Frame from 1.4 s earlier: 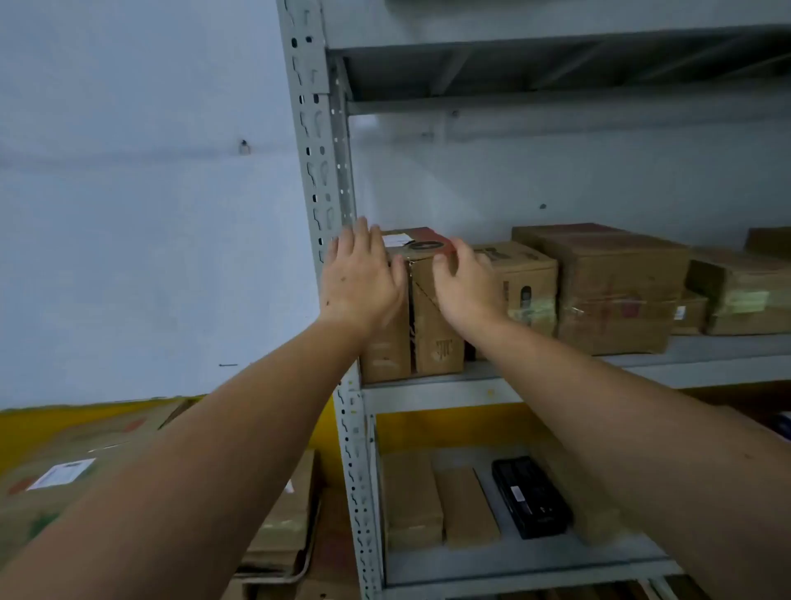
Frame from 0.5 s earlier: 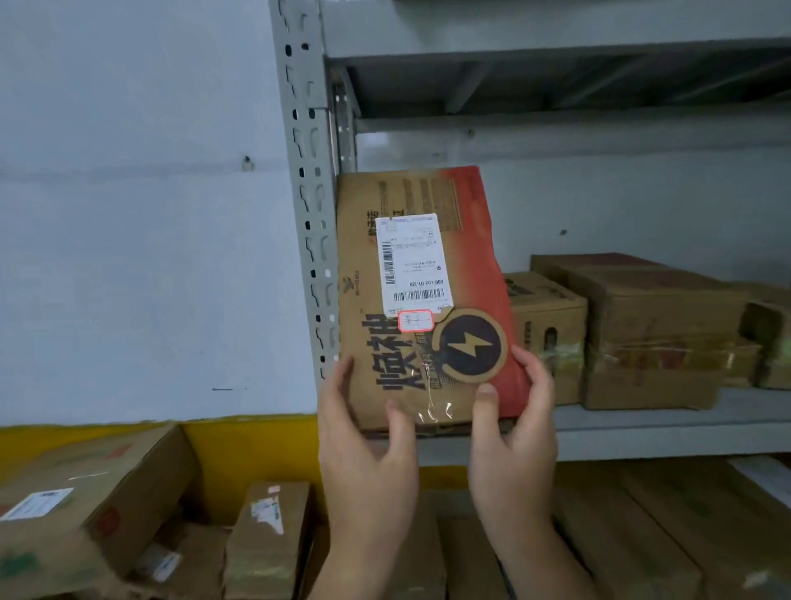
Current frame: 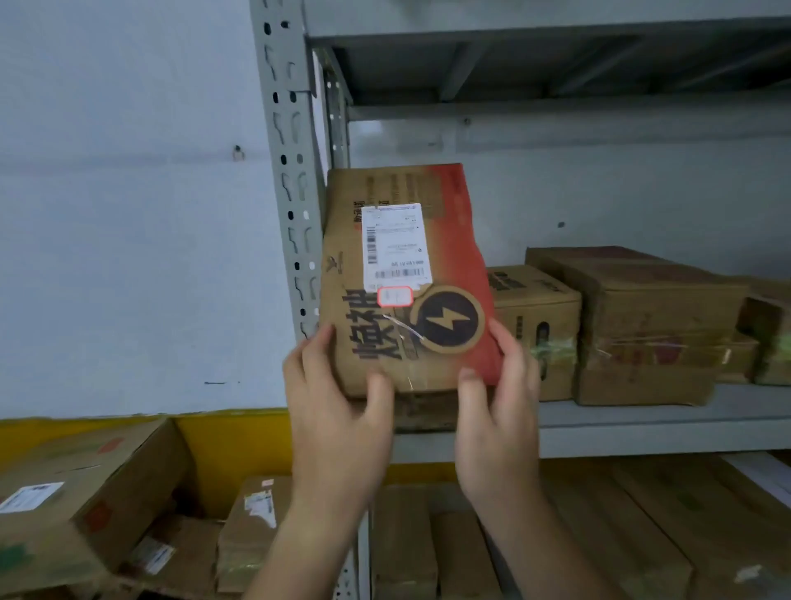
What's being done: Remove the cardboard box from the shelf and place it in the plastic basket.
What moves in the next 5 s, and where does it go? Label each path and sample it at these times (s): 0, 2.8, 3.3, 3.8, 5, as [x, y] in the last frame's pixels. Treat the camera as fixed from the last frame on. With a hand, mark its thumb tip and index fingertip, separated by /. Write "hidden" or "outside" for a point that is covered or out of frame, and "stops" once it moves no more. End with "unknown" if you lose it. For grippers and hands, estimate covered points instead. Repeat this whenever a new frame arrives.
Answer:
cardboard box with red stripe and lightning logo: [408, 291] [402, 325] stops
green-taped cardboard box with black handle print: [539, 328] [571, 424] [587, 379] [634, 384] [649, 361]
left hand: [376, 363]/[337, 322] [459, 456]/[507, 436] [487, 412]/[542, 424] [588, 425]/[530, 381] [665, 397]/[537, 338]
right hand: [472, 363]/[485, 323] [656, 384]/[666, 327] [702, 335]/[693, 326] [715, 391]/[689, 357] [770, 448]/[744, 370]

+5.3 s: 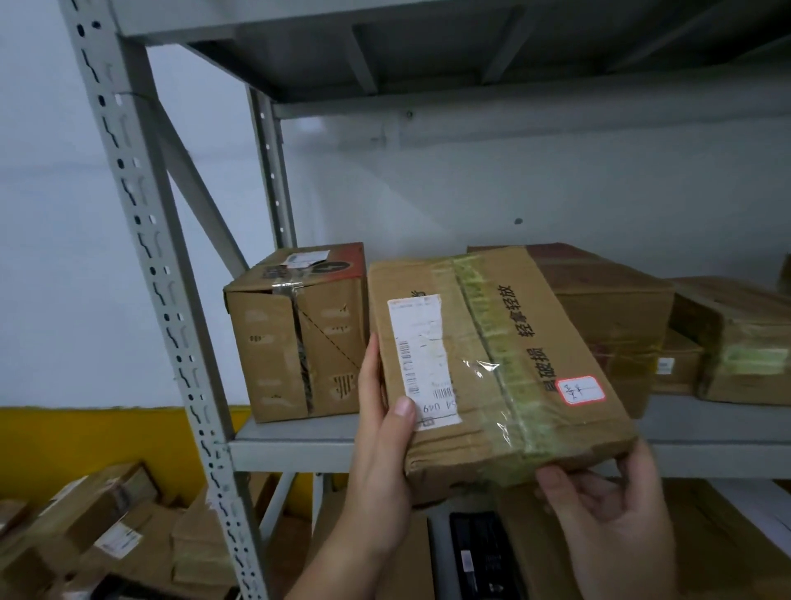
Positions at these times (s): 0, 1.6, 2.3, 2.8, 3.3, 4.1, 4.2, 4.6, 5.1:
green-taped cardboard box with black handle print: [494, 369] [402, 345] stops
large yellow-taped cardboard box with pink print: [606, 315] [599, 329] [654, 328] [719, 328] [730, 360] [612, 371] [604, 364] [587, 333] [574, 337]
small cardboard box with blue-topped label: [677, 364] [677, 364] [677, 364] [677, 364] [677, 364] [677, 364] [677, 364] [666, 344] [631, 354]
left hand: [422, 401]/[390, 336] [561, 256]/[507, 274] unknown
right hand: [541, 490]/[593, 412] [694, 270]/[660, 288] unknown

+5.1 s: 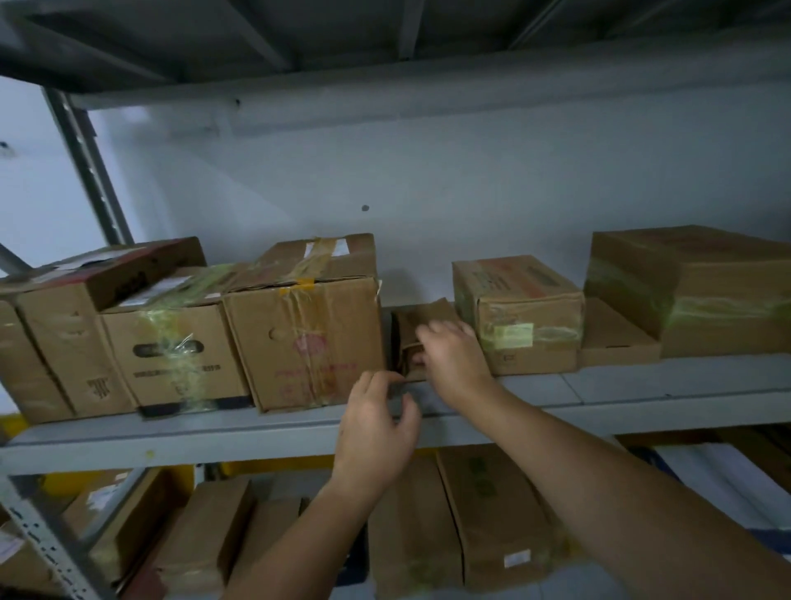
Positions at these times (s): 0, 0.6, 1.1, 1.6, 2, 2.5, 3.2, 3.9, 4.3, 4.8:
small cardboard box with blue-topped label: [423, 336] [455, 363] [513, 401] outside outside outside outside hidden hidden hidden
left hand: [408, 393]/[406, 381] [435, 370]/[423, 359] [482, 404]/[462, 368] outside outside outside outside outside [479, 477]/[505, 484] [483, 268]/[469, 299]
right hand: [423, 359]/[427, 350] [505, 406]/[508, 364] [555, 455]/[556, 409] outside outside outside outside outside [622, 471]/[614, 460] [575, 301]/[573, 319]

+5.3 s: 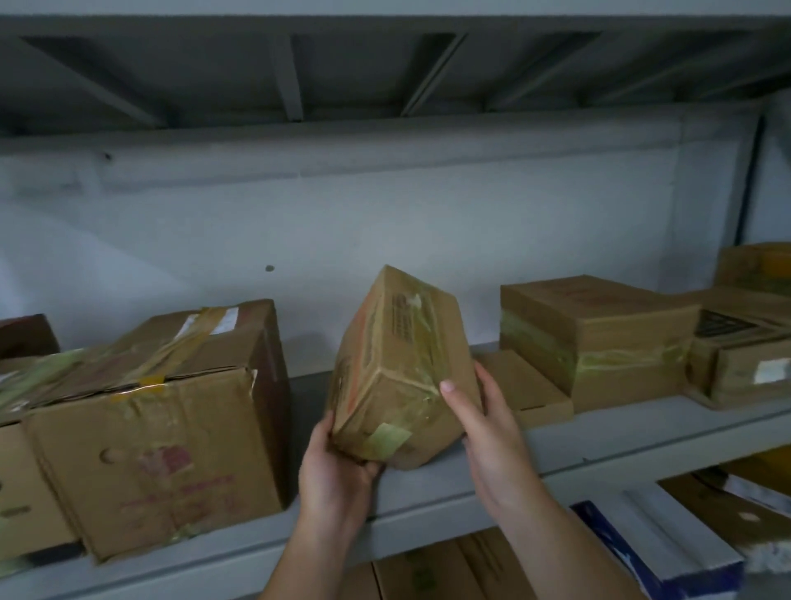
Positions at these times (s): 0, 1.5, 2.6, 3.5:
cardboard box with pale green sticker and red tape: [402, 369] [393, 377] [488, 394] outside
left hand: [338, 415]/[353, 401] [319, 414]/[333, 405] [384, 444]/[406, 423] outside
right hand: [437, 388]/[459, 350] [448, 414]/[442, 368] [554, 491]/[570, 411] unknown

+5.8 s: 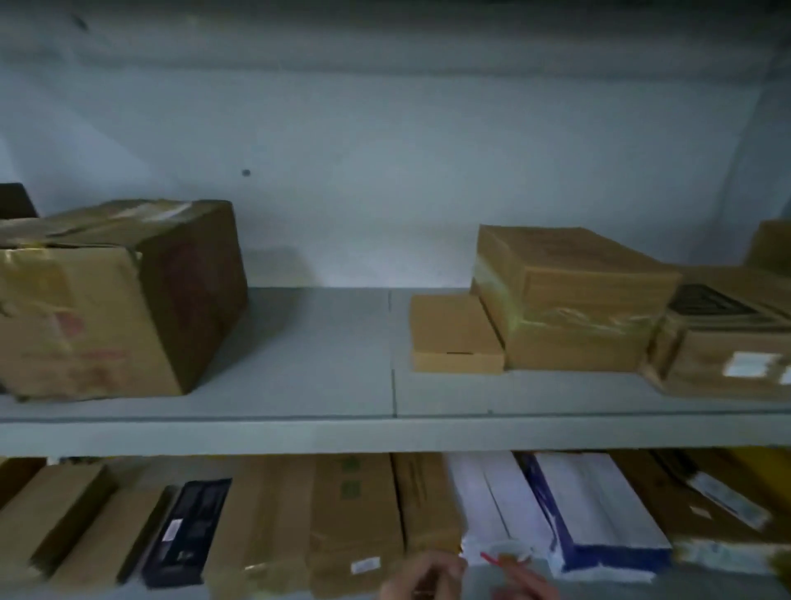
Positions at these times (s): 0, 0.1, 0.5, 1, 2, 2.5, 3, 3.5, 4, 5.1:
small flat cardboard box: [455, 333] [455, 333] [451, 334] [439, 335] [347, 275] [373, 310] [412, 335] [401, 344] stops
green-taped cardboard box with red characters: [571, 298] [571, 298] [571, 298] [571, 298] [571, 298] [571, 298] [571, 298] [576, 295] [563, 245] [598, 293]

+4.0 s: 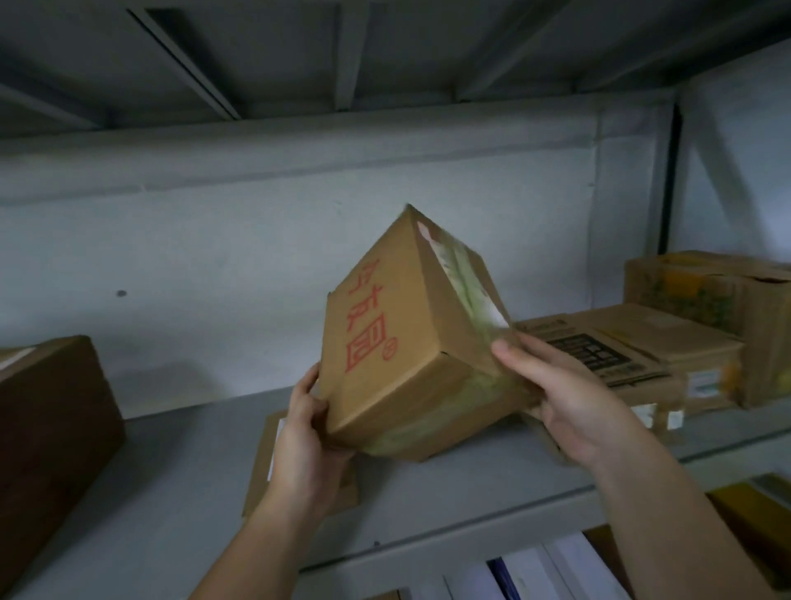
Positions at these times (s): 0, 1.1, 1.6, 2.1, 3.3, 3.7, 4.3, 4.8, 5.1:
green-taped cardboard box with red characters: [423, 336] [469, 382] [388, 386] [376, 387] stops
narrow cardboard box with black square print: [606, 371] [606, 371] [606, 371] [606, 371] [631, 344] [637, 350] [590, 392] [596, 381] [596, 381]
left hand: [322, 406]/[324, 360] [389, 453]/[378, 410] [349, 358]/[393, 361] [588, 381]/[570, 361] [626, 433]/[576, 382] [630, 441]/[575, 387] [559, 401]/[568, 386] outside/[790, 410] [686, 321]/[647, 355]
right hand: [485, 343]/[479, 332] [544, 469]/[532, 412] [459, 370]/[454, 341] [685, 386]/[690, 381] [678, 419]/[609, 389] [676, 425]/[609, 397] [619, 389]/[574, 399] [759, 382]/[754, 359] [748, 356]/[754, 336]

